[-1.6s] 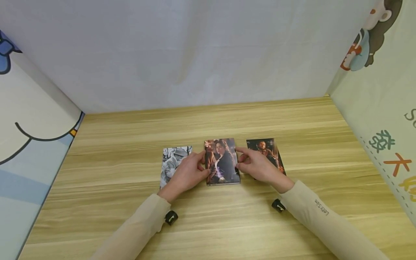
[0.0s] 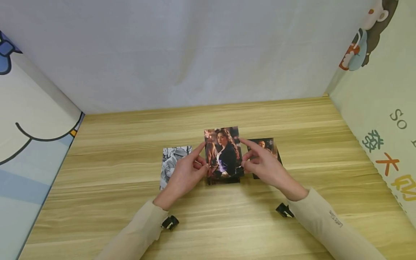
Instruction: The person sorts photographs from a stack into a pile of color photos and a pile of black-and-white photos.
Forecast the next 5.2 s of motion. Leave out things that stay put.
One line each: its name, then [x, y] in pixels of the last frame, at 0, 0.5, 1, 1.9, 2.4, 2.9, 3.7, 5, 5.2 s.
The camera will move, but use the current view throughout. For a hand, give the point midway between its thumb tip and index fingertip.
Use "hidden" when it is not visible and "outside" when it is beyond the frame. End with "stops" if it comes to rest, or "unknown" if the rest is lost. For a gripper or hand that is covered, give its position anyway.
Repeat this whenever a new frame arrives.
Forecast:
color photo of a woman in a dark jacket: [224, 153] [227, 152] [234, 150] [247, 149] [253, 149] [261, 150] [266, 151] [266, 154] [267, 155]
left hand: [204, 152] [206, 152] [212, 151] [224, 150] [229, 150] [236, 150] [242, 150] [246, 153] [246, 153]
right hand: [236, 148] [240, 148] [247, 148] [260, 147] [265, 146] [272, 145] [275, 146] [275, 149] [275, 149]

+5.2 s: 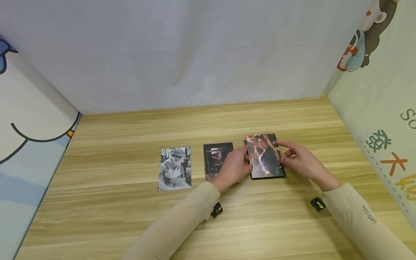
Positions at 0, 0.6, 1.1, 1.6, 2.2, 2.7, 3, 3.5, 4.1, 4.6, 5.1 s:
left hand: [244, 154] [244, 155] [244, 155] [244, 154] [246, 153] [245, 153] [242, 154] [228, 154] [208, 155] [200, 157] [201, 157]
right hand: [273, 150] [272, 151] [272, 151] [271, 152] [273, 151] [273, 148] [271, 148] [265, 150] [253, 153] [245, 153] [239, 152]

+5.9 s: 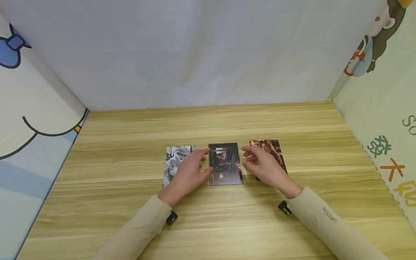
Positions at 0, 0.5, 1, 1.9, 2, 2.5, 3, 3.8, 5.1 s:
color photo of a dark interior scene: [226, 164] [226, 164] [226, 164] [226, 164] [226, 164] [226, 164] [226, 164] [226, 160] [229, 155]
left hand: [208, 157] [210, 157] [209, 158] [208, 161] [208, 161] [209, 162] [209, 167] [209, 159] [207, 154]

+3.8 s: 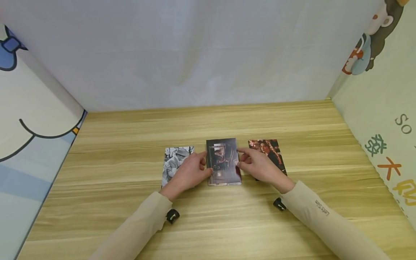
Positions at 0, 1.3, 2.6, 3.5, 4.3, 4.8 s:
color photo of a dark interior scene: [224, 160] [226, 156] [238, 154] [262, 159] [274, 158] [276, 158]
left hand: [207, 159] [205, 154] [218, 152] [239, 158] [250, 156] [253, 156]
right hand: [233, 154] [238, 150] [251, 149] [275, 154] [285, 153] [288, 153]

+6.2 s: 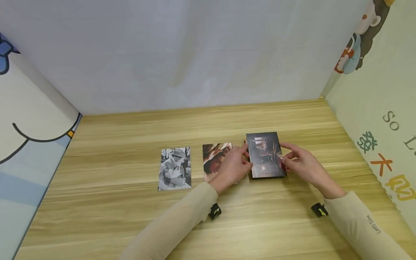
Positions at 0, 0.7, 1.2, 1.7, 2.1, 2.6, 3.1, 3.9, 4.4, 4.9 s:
left hand: [244, 152] [244, 153] [244, 154] [244, 155] [244, 155] [244, 156] [245, 157] [244, 151] [235, 148] [218, 148]
right hand: [274, 150] [272, 153] [271, 153] [271, 153] [271, 154] [271, 154] [271, 153] [269, 149] [266, 149] [259, 150]

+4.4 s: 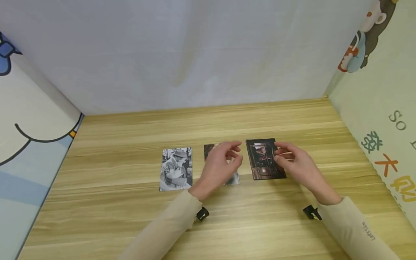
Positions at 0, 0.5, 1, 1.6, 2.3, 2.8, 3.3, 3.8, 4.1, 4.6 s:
color photo of a woman with raised arms and a necklace: [221, 164] [221, 164] [221, 164] [221, 164] [221, 164] [221, 164] [219, 162] [218, 158] [217, 155] [217, 154]
left hand: [237, 148] [220, 149] [207, 154] [206, 153] [203, 155] [202, 157] [203, 158] [203, 157] [203, 155] [198, 153]
right hand: [268, 149] [261, 150] [249, 152] [235, 151] [229, 153] [228, 154] [228, 154] [227, 151] stops

